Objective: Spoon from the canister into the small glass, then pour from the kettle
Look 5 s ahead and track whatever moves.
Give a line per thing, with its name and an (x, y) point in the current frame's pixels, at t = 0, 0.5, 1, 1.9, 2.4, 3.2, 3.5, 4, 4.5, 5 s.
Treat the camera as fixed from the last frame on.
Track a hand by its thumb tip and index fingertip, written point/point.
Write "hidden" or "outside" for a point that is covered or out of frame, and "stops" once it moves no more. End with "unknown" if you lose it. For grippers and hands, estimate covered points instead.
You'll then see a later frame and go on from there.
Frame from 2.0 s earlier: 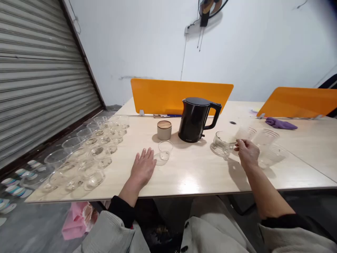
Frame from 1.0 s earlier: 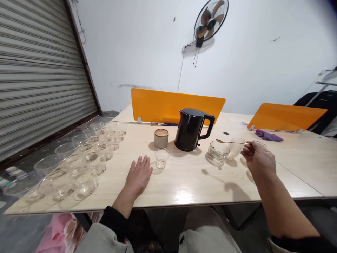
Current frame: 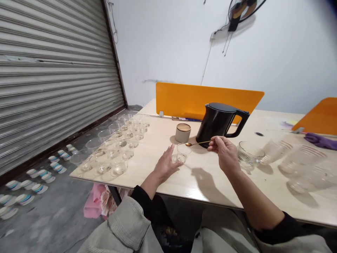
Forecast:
long gold spoon: (200, 143) (195, 145) (188, 150) (197, 148) (227, 143) (251, 153) (258, 156) (264, 155) (261, 156) (259, 156)
left hand: (183, 163)/(175, 144) (186, 164)/(178, 142) (188, 160)/(182, 146) (186, 160)/(180, 144) stops
right hand: (215, 135)/(213, 140) (201, 140)/(199, 143) (189, 142)/(189, 147) (208, 141)/(204, 145) (247, 143)/(243, 144) unknown

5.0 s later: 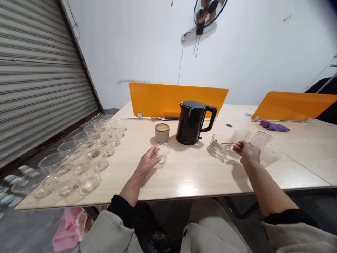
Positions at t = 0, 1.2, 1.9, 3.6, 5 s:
long gold spoon: (228, 144) (160, 151) (162, 151) (228, 145) (228, 145)
left hand: (162, 157)/(158, 145) (166, 158)/(161, 144) (166, 159)/(161, 147) (153, 155)/(150, 147) (159, 176)/(155, 163)
right hand: (240, 141)/(241, 142) (162, 145)/(163, 151) (163, 143)/(164, 148) (236, 147)/(237, 144) unknown

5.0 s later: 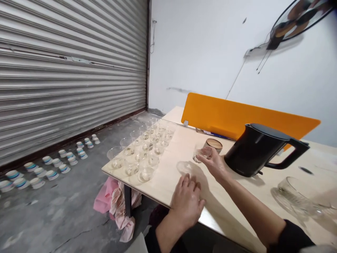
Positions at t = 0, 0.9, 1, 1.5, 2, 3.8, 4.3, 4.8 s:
left hand: (206, 201)/(201, 183) (200, 192)/(200, 186) (200, 191)/(199, 185) (205, 203)/(200, 186) (199, 204)/(196, 190) (191, 208)/(195, 198) (200, 202)/(197, 186) (198, 204)/(194, 188)

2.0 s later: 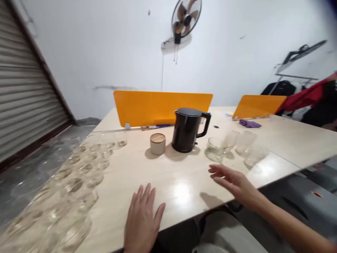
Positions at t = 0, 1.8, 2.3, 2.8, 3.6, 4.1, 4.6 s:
small clear plastic cup: hidden hidden hidden hidden (246, 154) (253, 147) (201, 163)
stack of clear plastic cups: (245, 143) hidden hidden (238, 162) (240, 160) stops
left hand: (160, 202)/(155, 189) (155, 212)/(156, 198) (160, 200)/(153, 187) (159, 203)/(152, 189) (159, 205)/(152, 190) (159, 205)/(152, 191) (159, 202)/(154, 189)

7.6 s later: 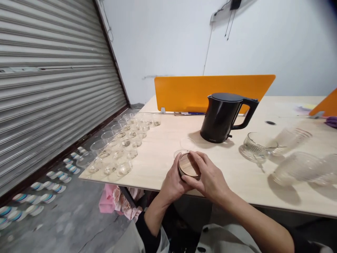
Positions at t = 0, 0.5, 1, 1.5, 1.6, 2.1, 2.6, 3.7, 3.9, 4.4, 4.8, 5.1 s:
long gold spoon: (270, 148) (270, 148) (270, 148) (270, 148) (270, 148) (268, 145) (279, 130) (197, 172) (198, 165) (196, 172) (199, 161) (197, 164)
round wooden lid: (189, 165) (186, 163) (220, 162) (219, 167) stops
right hand: (186, 173)/(189, 150) (180, 164)/(183, 150) (212, 161)/(216, 152) (276, 141)/(279, 135) (278, 141)/(281, 141) (281, 141)/(278, 144) (303, 130)/(297, 131) (207, 166)/(203, 169) (213, 158)/(211, 161) (205, 165)/(201, 168) (213, 155)/(211, 155) (211, 158)/(210, 158)

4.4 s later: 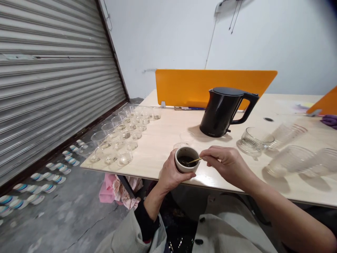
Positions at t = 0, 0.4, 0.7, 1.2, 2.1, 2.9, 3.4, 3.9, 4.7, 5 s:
long gold spoon: (196, 160) (198, 151) (197, 153) (196, 151) (200, 134) (255, 121) (267, 138) (268, 140) (269, 142) (269, 142)
round wooden lid: (217, 159) (217, 159) (217, 159) (217, 159) (217, 159) (217, 159) (217, 159) (217, 159) (217, 152) (189, 154)
right hand: (204, 155)/(200, 158) (212, 146)/(211, 146) (210, 149)/(209, 149) (209, 147)/(208, 147) (214, 137)/(204, 135) (273, 126)/(269, 123) (281, 134)/(276, 135) unknown

